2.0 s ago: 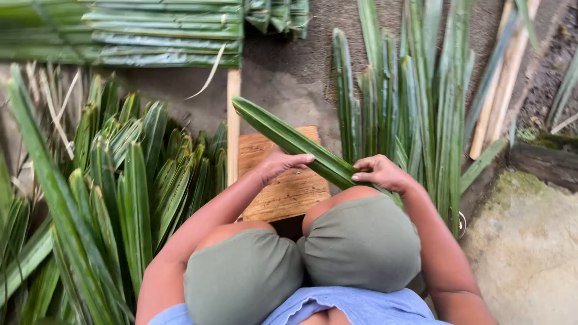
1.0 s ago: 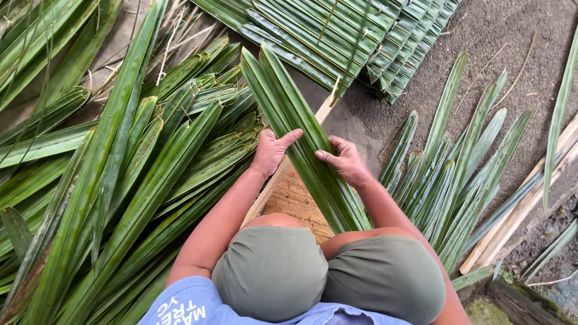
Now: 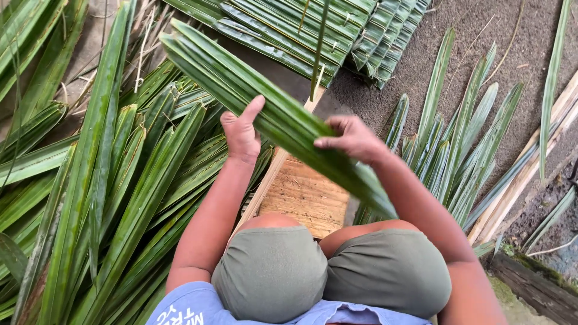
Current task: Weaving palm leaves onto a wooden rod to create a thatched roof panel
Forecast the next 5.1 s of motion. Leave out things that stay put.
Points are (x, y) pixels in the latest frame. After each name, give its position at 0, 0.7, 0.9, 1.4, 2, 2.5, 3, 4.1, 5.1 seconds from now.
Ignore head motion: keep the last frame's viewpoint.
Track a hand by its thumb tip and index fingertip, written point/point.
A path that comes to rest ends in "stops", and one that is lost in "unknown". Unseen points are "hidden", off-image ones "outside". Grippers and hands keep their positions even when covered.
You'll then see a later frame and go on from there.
pair of green palm leaves: (303, 134) (322, 116) (322, 117) (319, 114) (323, 116) (322, 115) (323, 112) (323, 114) (248, 67)
thatch panel on wooden rod: (298, 20) (298, 20) (298, 20) (298, 20) (298, 20) (298, 20) (298, 20) (298, 20) (310, 28)
left hand: (271, 98)/(258, 104) (281, 87)/(272, 92) (282, 86)/(274, 89) (293, 88)/(283, 95) (304, 91)/(291, 88) (303, 89)/(290, 87) (300, 93)/(288, 90) (302, 88)/(290, 90) (216, 33)/(167, 14)
right hand: (313, 148)/(316, 136) (321, 116)/(321, 103) (327, 113)/(326, 99) (320, 116)/(319, 100) (325, 113)/(324, 98) (319, 113)/(319, 101) (326, 123)/(336, 111) (303, 94)/(307, 99) (317, 94)/(322, 97)

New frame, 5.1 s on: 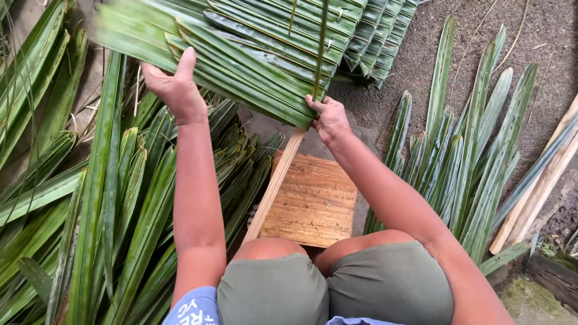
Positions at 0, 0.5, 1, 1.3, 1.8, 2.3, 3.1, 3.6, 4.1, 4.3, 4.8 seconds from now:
pair of green palm leaves: (230, 77) (231, 82) (233, 83) (235, 84) (239, 72) (237, 73) (234, 75) (235, 68) (237, 70) stops
thatch panel on wooden rod: (284, 32) (283, 37) (286, 29) (290, 34) (295, 21) (293, 23) (288, 23) (278, 21) (280, 25) (279, 25) (273, 42)
thin palm stitching strip: (321, 50) (321, 50) (321, 50) (321, 50) (321, 50) (321, 50) (321, 50) (293, 46) (308, 43) stops
left hand: (192, 48)/(144, 36) (295, 86)/(289, 95) (290, 91)/(284, 98) (290, 87)/(286, 97) (299, 78)/(291, 85) (296, 80)/(284, 82) (300, 79)/(289, 85) (298, 78)/(285, 83) (299, 81)/(288, 84) (302, 78)/(290, 81) (291, 75)/(279, 99)
right hand: (306, 96)/(311, 98) (305, 100)/(309, 101) (308, 120)/(307, 120) (314, 111)/(307, 114) (319, 99)/(311, 107) (321, 96)/(313, 102) (310, 117)/(316, 108) (305, 82)/(307, 81) (313, 100)/(312, 98) (314, 95)/(312, 96) (310, 105)/(316, 100)

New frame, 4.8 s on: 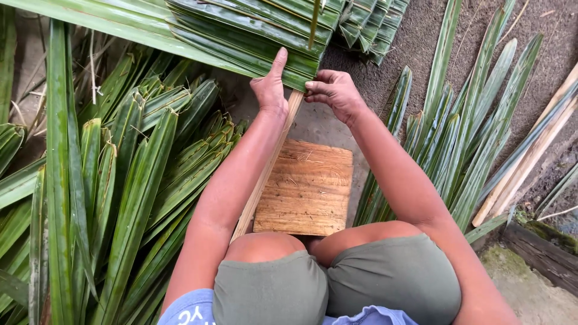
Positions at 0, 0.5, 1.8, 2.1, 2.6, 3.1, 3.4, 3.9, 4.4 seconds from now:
pair of green palm leaves: (221, 43) (219, 44) (218, 37) (219, 36) (215, 38) (214, 32) stops
thatch panel on wooden rod: (266, 14) (269, 5) (268, 3) (272, 1) outside outside stops
thin palm stitching strip: (314, 23) (313, 17) (298, 20) (306, 18) (323, 19) (342, 54) (349, 68) (239, 166) (203, 110)
left hand: (284, 50)/(271, 79) (285, 51)/(278, 55) (288, 43)/(282, 54) (291, 43)/(283, 56) (291, 46)/(277, 59) (289, 43)/(269, 67) (289, 41)/(270, 61) (289, 41)/(276, 58) (291, 43)/(282, 45)
right hand: (306, 85)/(312, 78) (304, 48)/(310, 45) (304, 51)/(305, 52) (294, 45)/(300, 44) outside outside (307, 33)/(313, 32) (301, 33)/(306, 36) (299, 34)/(304, 36)

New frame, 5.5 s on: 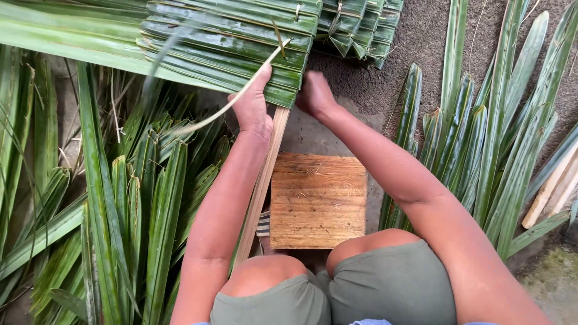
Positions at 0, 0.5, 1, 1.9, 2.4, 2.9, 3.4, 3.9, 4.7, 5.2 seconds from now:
pair of green palm leaves: (199, 63) (201, 65) (202, 66) (205, 71) (198, 72) (182, 75) (198, 74) (205, 73) (203, 74) (193, 71)
thatch panel on wooden rod: (244, 23) (241, 26) (241, 28) (248, 25) outside outside outside outside outside outside
thin palm stitching strip: (194, 126) (199, 121) (199, 138) (230, 147) (268, 82) (277, 159) (296, 108) (284, 98) (229, 113) (266, 55)
left hand: (274, 58)/(257, 70) (276, 61)/(259, 72) (283, 59)/(257, 77) (281, 72)/(257, 89) (281, 68)/(275, 79) (261, 65)/(257, 71) (259, 59)/(253, 78) (267, 63)/(261, 70) (281, 66)/(273, 79) (277, 62)/(276, 84)
right hand: (288, 87)/(290, 86) (291, 74)/(291, 80) (287, 74)/(290, 78) (308, 73)/(308, 78) (266, 117)/(263, 118) outside (221, 40)/(221, 36) (239, 56)/(236, 49) (274, 129)/(276, 130) (263, 72)/(262, 79)

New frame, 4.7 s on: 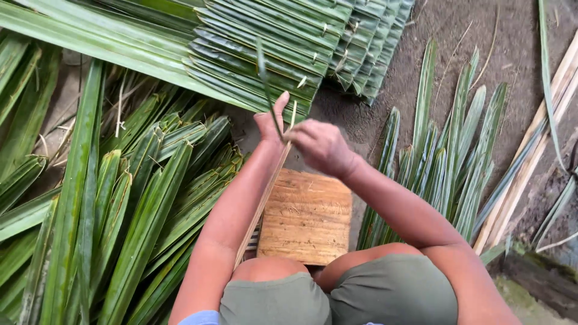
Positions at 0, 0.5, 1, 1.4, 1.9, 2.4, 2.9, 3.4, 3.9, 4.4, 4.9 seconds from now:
pair of green palm leaves: (221, 83) (222, 76) (226, 75) (225, 77) (232, 57) (253, 77) stops
thatch panel on wooden rod: (275, 32) (278, 27) (278, 31) (291, 12) outside (304, 46) stops
thin palm stitching strip: (273, 108) (299, 70) (327, 79) (345, 79) stops
pair of green palm leaves: (147, 226) (147, 226) (147, 226) (147, 226) (147, 226) (147, 226) (147, 226) (147, 226) (147, 226) (136, 275) (154, 299)
left hand: (288, 89)/(276, 99) (292, 83)/(287, 101) (299, 96)/(285, 113) (282, 120)/(300, 140) (310, 125)/(317, 131) (295, 134)/(295, 127) (216, 232)/(216, 223) (208, 252)/(208, 242) (195, 204)/(191, 196) (168, 232)/(136, 219) (193, 233)/(155, 217)
right hand: (288, 136)/(289, 138) (280, 89)/(275, 95) (287, 110)/(292, 145) (282, 160)/(293, 122) (312, 108)/(324, 86) (353, 169)/(353, 157) (418, 199)/(415, 199) (336, 199)/(329, 189) (312, 214)/(308, 192) (295, 226)/(294, 204) (249, 211)/(241, 189)

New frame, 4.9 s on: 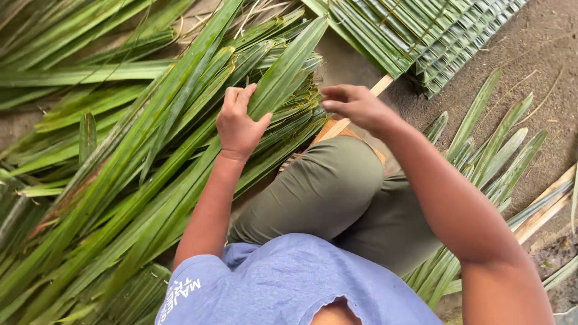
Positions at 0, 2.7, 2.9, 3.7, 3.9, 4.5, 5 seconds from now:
pair of green palm leaves: (212, 158) (434, 81) (367, 146) (359, 159) (361, 154) (360, 151) (380, 147)
left hand: (266, 119)/(253, 87) outside (359, 67)/(368, 70) (359, 105)/(354, 102) (363, 101)/(358, 98) (366, 102)/(361, 95) (336, 82)/(329, 77)

